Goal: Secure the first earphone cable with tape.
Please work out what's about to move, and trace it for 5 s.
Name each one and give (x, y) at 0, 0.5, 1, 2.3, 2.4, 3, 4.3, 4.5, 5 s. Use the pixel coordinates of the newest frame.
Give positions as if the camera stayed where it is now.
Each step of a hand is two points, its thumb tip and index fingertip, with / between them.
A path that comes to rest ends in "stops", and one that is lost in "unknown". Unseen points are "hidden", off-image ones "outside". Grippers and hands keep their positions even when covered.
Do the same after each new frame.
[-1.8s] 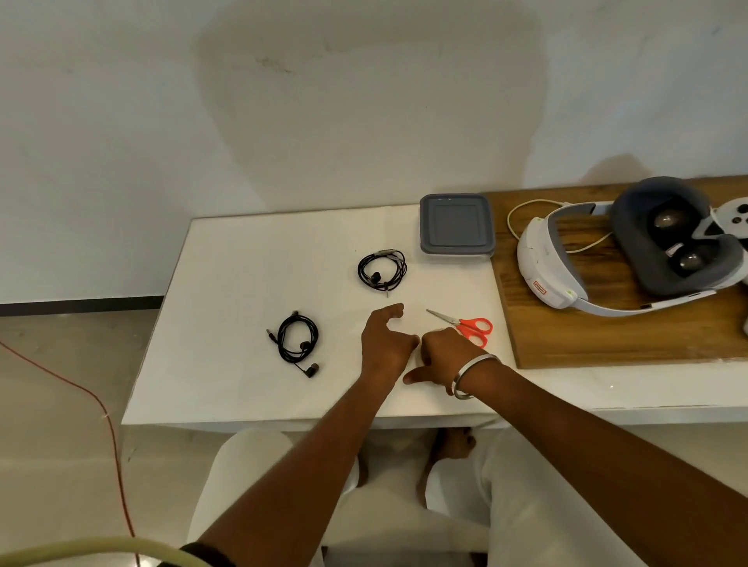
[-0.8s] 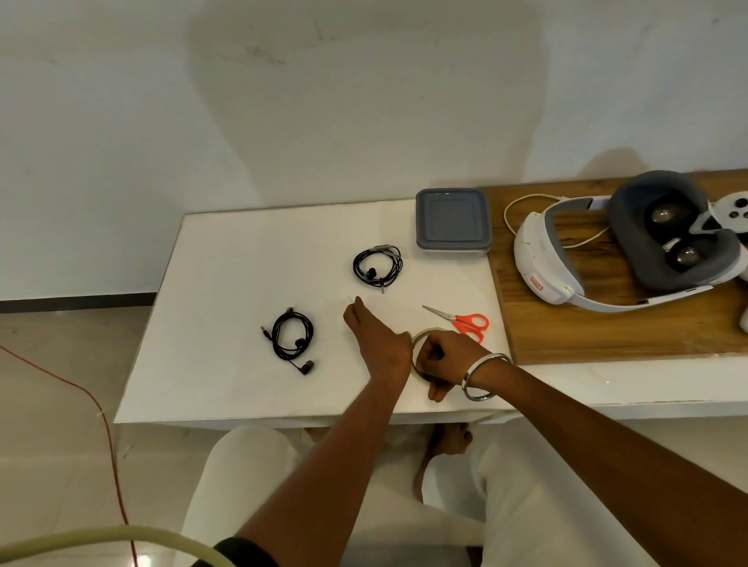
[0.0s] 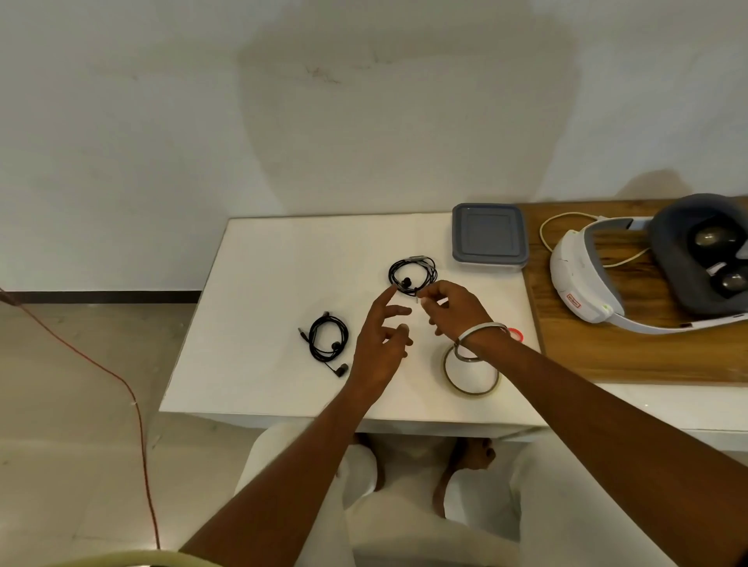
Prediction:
black coiled earphones: (327, 339) (327, 339) (327, 339) (346, 348) (346, 346) (369, 344) (378, 357) (381, 356) (387, 355)
left hand: (402, 328)/(395, 289) (378, 335)/(369, 285) (353, 334)/(353, 291) (312, 345)/(315, 339) (313, 343)/(316, 342) (355, 325)/(364, 321) (374, 336)/(370, 294) (376, 342)/(373, 296) (370, 336)/(374, 302)
right hand: (423, 296)/(421, 293) (385, 299)/(385, 298) (368, 298)/(368, 300) (374, 315)/(374, 317) (373, 316)/(373, 317) (369, 310)/(367, 311) (369, 329)/(370, 323) (370, 329)/(370, 323) (376, 326)/(375, 322)

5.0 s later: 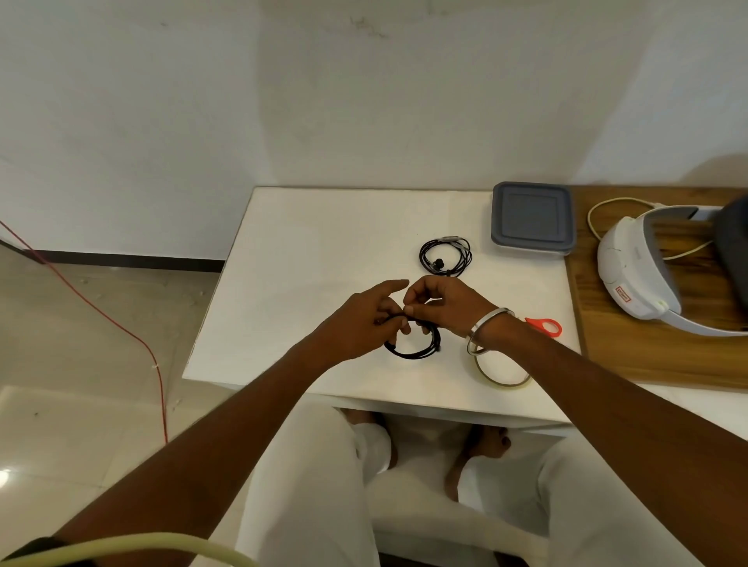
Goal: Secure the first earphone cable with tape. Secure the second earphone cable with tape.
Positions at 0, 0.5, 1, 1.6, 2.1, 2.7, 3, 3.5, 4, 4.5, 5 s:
black coiled earphones: (414, 338) (417, 333) (417, 328) (412, 332) (409, 335) (409, 334) (393, 338) (379, 336) (378, 330) (405, 341) (405, 341)
roll of clear tape: (501, 364) (501, 364) (501, 364) (501, 364) (501, 364) (501, 364) (501, 364) (501, 364) (501, 364) (502, 354) (492, 347)
left hand: (401, 318)/(406, 282) (406, 317)/(403, 309) (404, 314)/(400, 305) (401, 321)/(400, 318) (391, 329)/(398, 325) (404, 317)/(398, 320) (391, 318)/(385, 325) (381, 316)/(379, 312) (387, 318)/(403, 298) (438, 340)/(448, 322) (461, 324)/(474, 305)
right hand: (407, 308)/(407, 304) (401, 304)/(411, 299) (407, 299)/(420, 292) (411, 313)/(411, 301) (409, 312)/(408, 308) (409, 312)/(406, 307) (395, 317)/(393, 314) (393, 317)/(393, 315) (485, 326)/(482, 314) (496, 326)/(488, 321) (484, 316)/(479, 310)

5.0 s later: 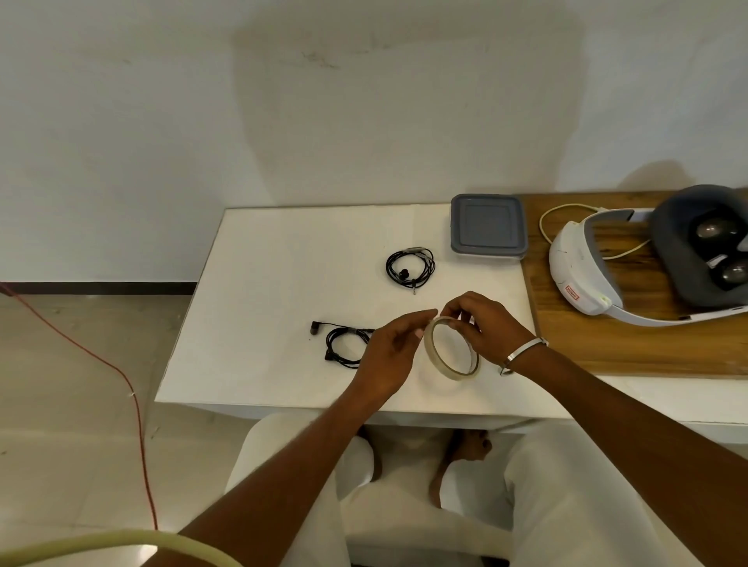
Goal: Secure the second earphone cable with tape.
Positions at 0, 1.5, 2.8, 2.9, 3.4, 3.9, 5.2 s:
roll of clear tape: (451, 348) (434, 350) (410, 331) (411, 330) (408, 339) (408, 349) (397, 363)
red-handled scissors: (496, 328) (496, 328) (496, 328) (496, 328) (496, 328) (480, 321) (454, 356)
left hand: (423, 330)/(435, 311) (425, 333)/(422, 307) (394, 309)/(397, 285) (396, 310)/(396, 285) (408, 319)/(398, 282) (407, 320)/(401, 288) (411, 338)/(423, 302)
right hand: (447, 321)/(443, 315) (435, 328)/(427, 320) (423, 347)/(418, 345) (422, 349)/(417, 346) (416, 361)/(412, 356) (477, 323)/(478, 318) (453, 377)/(459, 375)

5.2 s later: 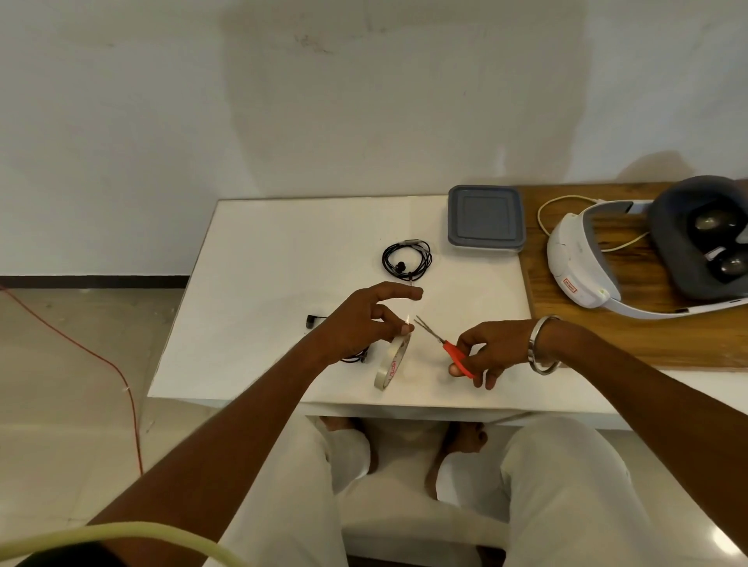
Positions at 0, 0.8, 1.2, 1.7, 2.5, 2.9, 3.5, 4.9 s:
roll of clear tape: (393, 358) (392, 365) (392, 369) (401, 368) (456, 337) (485, 313) stops
red-handled scissors: (450, 350) (441, 345) (451, 327) (494, 319) (500, 316) stops
left hand: (407, 332)/(419, 295) (410, 338)/(427, 302) (409, 342)/(422, 297) (414, 342)/(423, 297) (409, 316)/(418, 286) (403, 321)/(414, 288) (403, 317)/(408, 272) (419, 280)/(410, 263)
right hand: (449, 370)/(455, 368) (440, 359)/(451, 358) (450, 339)/(461, 342) (493, 328)/(517, 328) (465, 318)/(466, 312) (495, 297)/(510, 288) (415, 290)/(415, 286) (454, 273)/(451, 275)

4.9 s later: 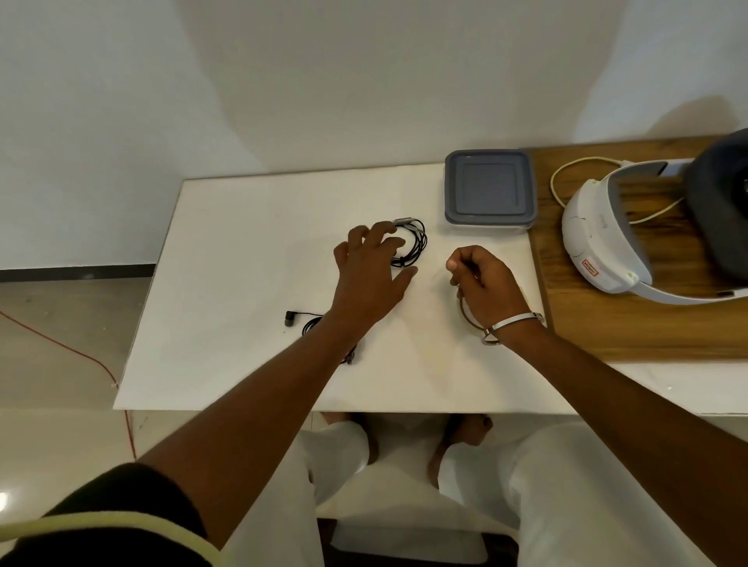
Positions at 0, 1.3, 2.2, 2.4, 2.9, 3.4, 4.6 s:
black earphones with silver remote: (406, 242) (405, 265) (401, 300) (404, 302) (418, 298) (424, 301) (405, 305)
left hand: (412, 267)/(402, 246) (392, 252)/(398, 262) (400, 277)/(413, 290) (418, 272)/(414, 291) (420, 279)/(406, 286) (425, 284)/(413, 267) (410, 279)/(408, 288)
right hand: (452, 259)/(449, 260) (438, 244)/(435, 246) (414, 251)/(409, 256) (415, 254)/(410, 258) (419, 260)/(419, 254) (420, 273)/(426, 263) (426, 285)/(423, 270)

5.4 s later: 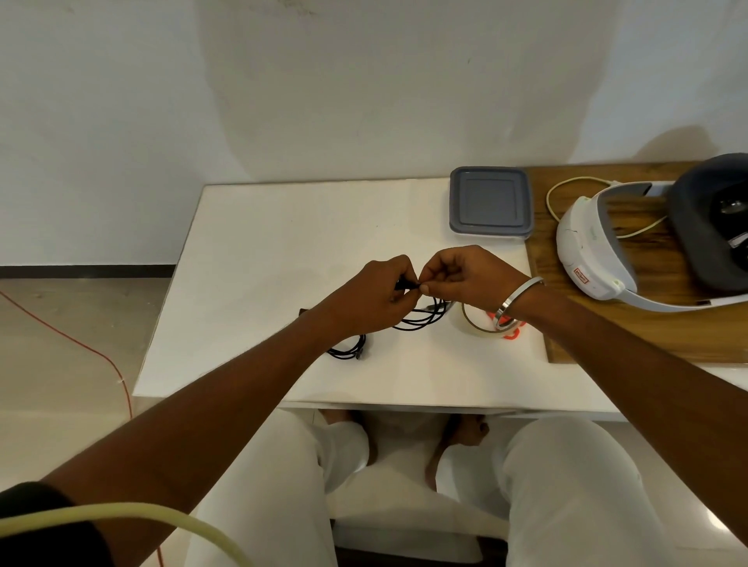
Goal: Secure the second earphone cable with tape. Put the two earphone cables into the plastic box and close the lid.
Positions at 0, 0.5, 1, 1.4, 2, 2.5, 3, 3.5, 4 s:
black earphones with silver remote: (421, 307) (416, 308) (418, 309) (415, 311) (413, 328) (406, 329) stops
plastic box with gray lid: (491, 202) (491, 202) (491, 202) (491, 202) (491, 202) (491, 202) (495, 200) (462, 202) (382, 226)
left hand: (420, 289)/(411, 288) (423, 289)/(416, 294) (420, 279)/(423, 287) (413, 279)/(417, 288) (407, 302)/(407, 303) (404, 252)/(406, 256) (452, 210)/(442, 206) (425, 226)/(417, 212) (348, 251)/(343, 235)
right hand: (420, 287)/(419, 280) (424, 286)/(421, 282) (424, 287)/(423, 281) (417, 289)/(428, 276) (416, 308)/(429, 314) (466, 254)/(465, 256) (528, 216)/(540, 202) (492, 224)/(501, 207) (417, 250)/(422, 232)

